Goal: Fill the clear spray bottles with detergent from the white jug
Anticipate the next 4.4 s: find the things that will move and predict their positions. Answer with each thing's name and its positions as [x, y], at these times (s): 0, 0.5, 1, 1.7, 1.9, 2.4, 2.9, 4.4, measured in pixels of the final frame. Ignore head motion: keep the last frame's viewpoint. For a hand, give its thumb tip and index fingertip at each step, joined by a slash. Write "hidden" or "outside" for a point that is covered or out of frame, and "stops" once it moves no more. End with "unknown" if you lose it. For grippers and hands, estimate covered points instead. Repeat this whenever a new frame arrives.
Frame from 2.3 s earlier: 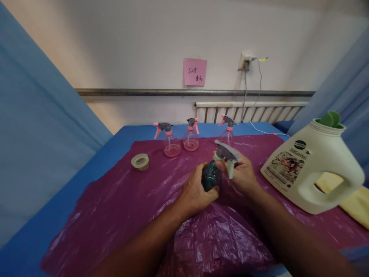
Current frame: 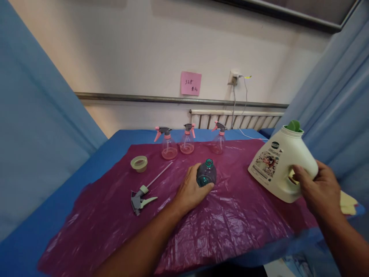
white detergent jug: hidden [281, 160] [278, 167] [276, 167] [274, 167] [275, 165] [276, 165] [277, 161]

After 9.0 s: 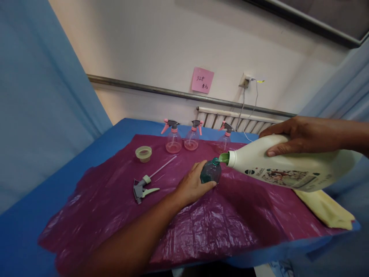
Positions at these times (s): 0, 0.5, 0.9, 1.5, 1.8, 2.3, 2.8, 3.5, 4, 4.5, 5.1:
white detergent jug: [288, 163] [289, 163] [289, 163] [289, 163] [289, 163] [288, 163] [288, 163] [283, 170] [274, 178] [273, 163] [279, 171]
right hand: [271, 156]/[260, 148] [270, 156]/[260, 148] [271, 156]/[261, 149] [269, 156]/[260, 149] [270, 156]/[260, 148] [270, 156]/[260, 149] [271, 156]/[261, 149] [268, 160]/[260, 153] [270, 164]/[263, 157] [290, 156]/[292, 151] [297, 177]/[295, 177]

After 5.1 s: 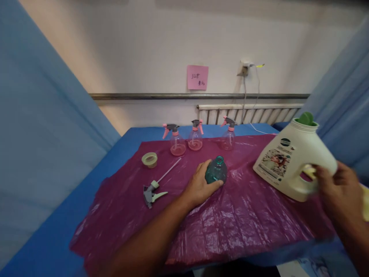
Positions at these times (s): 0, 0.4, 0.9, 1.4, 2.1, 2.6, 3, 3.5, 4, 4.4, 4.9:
grey and pale green spray head: [150, 194] [150, 194] [149, 198] [172, 140] [242, 130] [226, 153] [225, 156] [217, 155] [214, 154] [219, 151] [220, 150]
right hand: [313, 166]/[311, 167] [220, 189]/[212, 181] [151, 195]/[153, 191] [177, 150]/[175, 147] [230, 137]/[236, 127] [221, 161]/[217, 154] [219, 165]/[217, 156] [215, 164]/[220, 157] [216, 161]/[213, 153] [221, 159]/[216, 158] [217, 161]/[218, 155]

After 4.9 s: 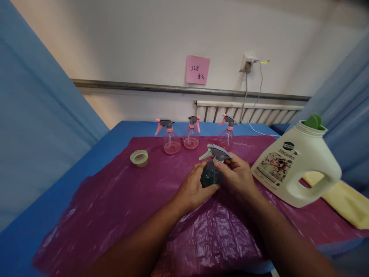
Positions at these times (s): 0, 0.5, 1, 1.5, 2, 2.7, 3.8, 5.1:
grey and pale green spray head: [218, 152] [218, 151] [218, 150] [223, 151] [221, 152] [222, 152] [225, 156] [224, 155]
right hand: [214, 164]/[215, 157] [209, 163]/[218, 156] [218, 161]/[215, 156] [215, 163]/[220, 158] [209, 163]/[214, 157] [213, 166]/[221, 163] [248, 155]/[232, 151] [233, 153]/[232, 147]

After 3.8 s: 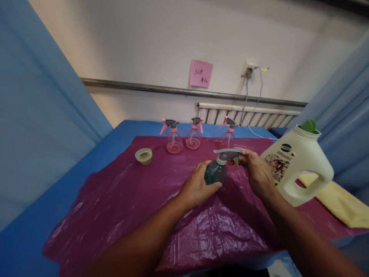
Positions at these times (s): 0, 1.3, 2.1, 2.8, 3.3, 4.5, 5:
teal spray bottle body: [215, 173] [215, 173] [213, 140] stops
grey and pale green spray head: [227, 155] [226, 154] [219, 122] stops
clear spray bottle with pink trigger: [228, 134] [228, 134] [228, 134] [228, 134] [227, 132] [223, 162] [222, 163]
left hand: [219, 185]/[215, 163] [218, 184]/[210, 160] [208, 175]/[205, 159] [208, 175]/[207, 161] [207, 174]/[207, 161] [221, 181]/[214, 163] [222, 181]/[218, 162]
right hand: [249, 154]/[233, 150] [235, 152]/[234, 147] [222, 118]/[225, 119] [235, 124]/[240, 121] [229, 125]/[233, 123] [215, 162]/[219, 160] [214, 163]/[217, 156]

